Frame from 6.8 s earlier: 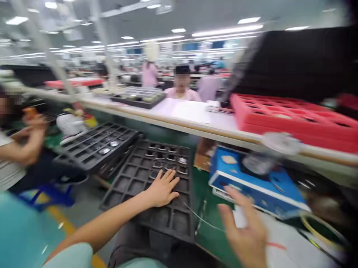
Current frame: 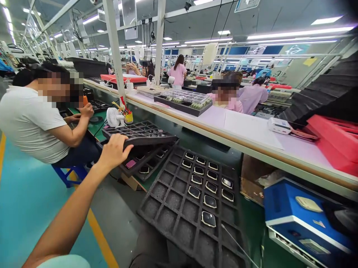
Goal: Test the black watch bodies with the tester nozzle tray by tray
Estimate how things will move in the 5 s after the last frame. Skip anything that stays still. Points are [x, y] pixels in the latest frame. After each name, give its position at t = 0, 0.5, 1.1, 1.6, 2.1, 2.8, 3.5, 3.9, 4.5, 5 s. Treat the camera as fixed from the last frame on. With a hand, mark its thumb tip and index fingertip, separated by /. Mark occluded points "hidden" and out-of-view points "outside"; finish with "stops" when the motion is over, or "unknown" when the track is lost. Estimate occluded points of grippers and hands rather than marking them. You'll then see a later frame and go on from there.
black foam tray of black watch bodies: [143, 136] [145, 128] [151, 142] [206, 208] [208, 196] [213, 185] stops
tester nozzle on clear tube: [230, 236] [230, 236] [230, 236] hidden hidden outside [279, 231] [271, 224] [262, 224] [262, 224]
black watch body: hidden hidden [176, 150] [245, 226] [248, 210] [272, 228] [273, 211] [273, 202] [270, 198] [273, 199]
black watch body: hidden hidden hidden [241, 205] [240, 195] [250, 192] stops
black watch body: hidden hidden hidden [238, 190] [238, 184] [248, 178] stops
left hand: [132, 146]/[128, 142] [143, 133]/[137, 125] [108, 148]/[111, 149] [173, 182]/[174, 172] unknown

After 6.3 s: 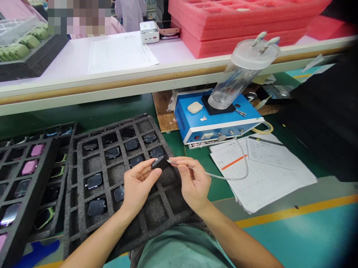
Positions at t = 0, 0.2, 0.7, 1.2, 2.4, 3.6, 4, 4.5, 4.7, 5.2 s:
tester nozzle on clear tube: [180, 165] [179, 165] [179, 165] [179, 163] [181, 162] [181, 163] [181, 163] [183, 166] [202, 166] [192, 168]
black watch body: [160, 162] [160, 162] [160, 162] [160, 162] [160, 162] [160, 163] [159, 163] [160, 165] [178, 193] [179, 202]
left hand: [162, 169]/[158, 159] [162, 169]/[158, 159] [163, 169]/[158, 159] [163, 170]/[157, 160] [164, 169]/[156, 159] [164, 170]/[158, 161] [164, 170]/[158, 161] [164, 171]/[158, 163] [176, 197]/[179, 187] [162, 155]/[164, 150]
right hand: [181, 165]/[176, 165] [182, 165]/[175, 165] [182, 165]/[176, 165] [180, 163]/[174, 162] [179, 162]/[173, 160] [179, 162]/[173, 161] [180, 162]/[173, 161] [186, 164]/[178, 162] [204, 165]/[196, 164] [193, 163]/[184, 160]

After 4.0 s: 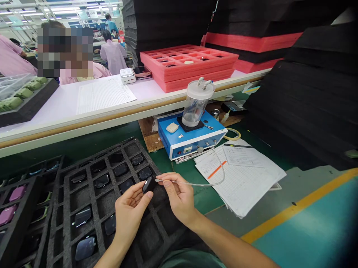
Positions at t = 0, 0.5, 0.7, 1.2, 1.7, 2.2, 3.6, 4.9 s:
tester nozzle on clear tube: [167, 182] [169, 184] [184, 182] [176, 185] [167, 185] stops
black watch body: [148, 185] [149, 187] [170, 213] [172, 223] stops
black watch body: [144, 173] [144, 173] [144, 173] [150, 175] [152, 185] stops
left hand: [153, 192]/[147, 183] [153, 192]/[147, 185] [168, 217]/[170, 206] [151, 176]/[153, 171] [156, 190]/[152, 179] [157, 192]/[153, 181] [157, 192]/[153, 181] [154, 190]/[151, 179]
right hand: [166, 181]/[160, 181] [170, 182]/[164, 181] [184, 180]/[179, 181] [175, 180]/[169, 179] [167, 186]/[161, 184] [167, 187]/[161, 186] [167, 187]/[161, 187] [165, 184]/[159, 183]

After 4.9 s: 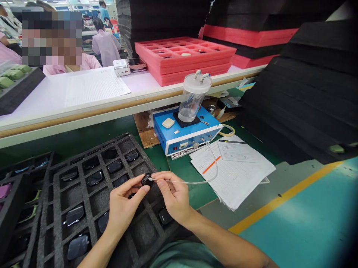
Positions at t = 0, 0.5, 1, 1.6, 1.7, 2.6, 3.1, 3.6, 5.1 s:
tester nozzle on clear tube: [161, 180] [161, 182] [161, 181] [161, 182] [161, 182] [166, 178] [169, 179] [169, 181] [165, 181]
black watch body: [147, 181] [148, 183] [148, 182] [148, 183] [148, 182] [150, 187] [154, 193] stops
black watch body: [132, 156] [132, 156] [132, 156] [132, 156] [132, 156] [132, 156] [136, 162] [138, 159] [154, 182]
left hand: [149, 187]/[145, 176] [149, 188]/[146, 177] [149, 188]/[146, 177] [149, 188]/[146, 177] [149, 188]/[146, 177] [151, 188]/[153, 179] [140, 167]/[141, 163] [135, 162]/[137, 156] [154, 189]/[153, 178]
right hand: [159, 181]/[154, 180] [160, 182]/[155, 181] [160, 181]/[154, 181] [160, 181]/[154, 181] [160, 181]/[155, 181] [169, 179]/[162, 179] [175, 178]/[170, 176] [167, 181]/[161, 178] [168, 181]/[163, 178]

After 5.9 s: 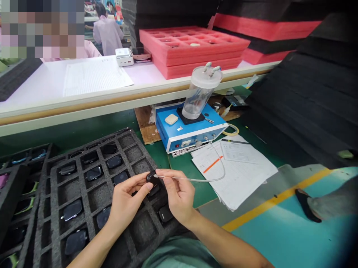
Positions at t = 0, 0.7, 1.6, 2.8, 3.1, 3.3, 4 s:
black watch body: [152, 178] [152, 179] [152, 179] [152, 179] [152, 178] [152, 180] [141, 178]
left hand: [153, 184]/[151, 174] [153, 184]/[151, 174] [153, 185]/[151, 175] [153, 186]/[151, 175] [152, 186]/[151, 175] [149, 183]/[149, 173] [133, 211]/[139, 208]

